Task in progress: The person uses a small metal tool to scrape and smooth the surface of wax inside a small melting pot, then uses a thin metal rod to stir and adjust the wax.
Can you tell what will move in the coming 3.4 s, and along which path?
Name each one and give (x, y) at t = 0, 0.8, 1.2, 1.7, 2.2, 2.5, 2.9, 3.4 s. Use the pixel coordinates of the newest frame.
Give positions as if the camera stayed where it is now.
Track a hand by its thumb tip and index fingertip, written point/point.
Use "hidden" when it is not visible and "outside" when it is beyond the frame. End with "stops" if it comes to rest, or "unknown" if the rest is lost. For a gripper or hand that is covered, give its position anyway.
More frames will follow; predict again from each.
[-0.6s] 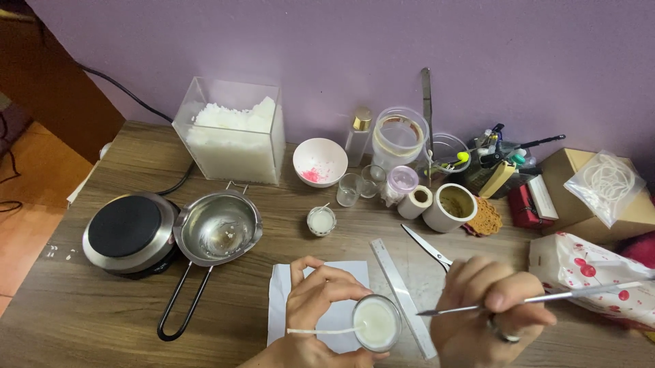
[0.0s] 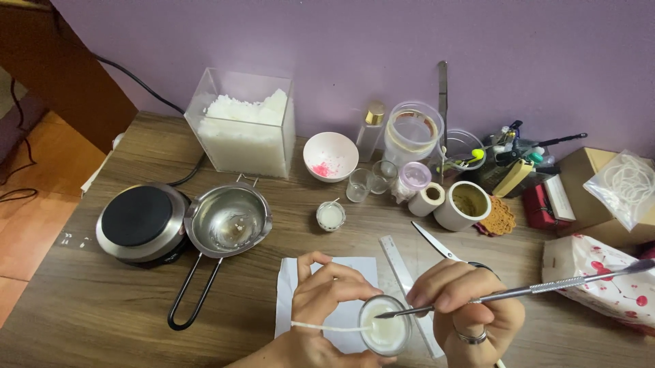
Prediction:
small glass candle with white wax and long wick: (385, 325) (388, 334) (386, 333) (387, 332) (386, 331) (386, 328) (373, 282) (365, 244)
thin metal spatula tool: (517, 291) (514, 300) (515, 302) (502, 289) (508, 291) (507, 290) (497, 256) (461, 230)
left hand: (397, 358)/(376, 296) (377, 359)/(383, 300) (372, 358)/(382, 298) (376, 353)/(382, 296) (376, 353)/(381, 296) (385, 350)/(383, 292) (377, 302)/(372, 254) (362, 267)/(367, 226)
right hand: (482, 311)/(440, 305) (479, 318)/(435, 305) (474, 319)/(434, 305) (464, 306)/(429, 302) (467, 306)/(433, 301) (464, 303)/(430, 297) (445, 256)/(417, 256) (424, 228)/(404, 230)

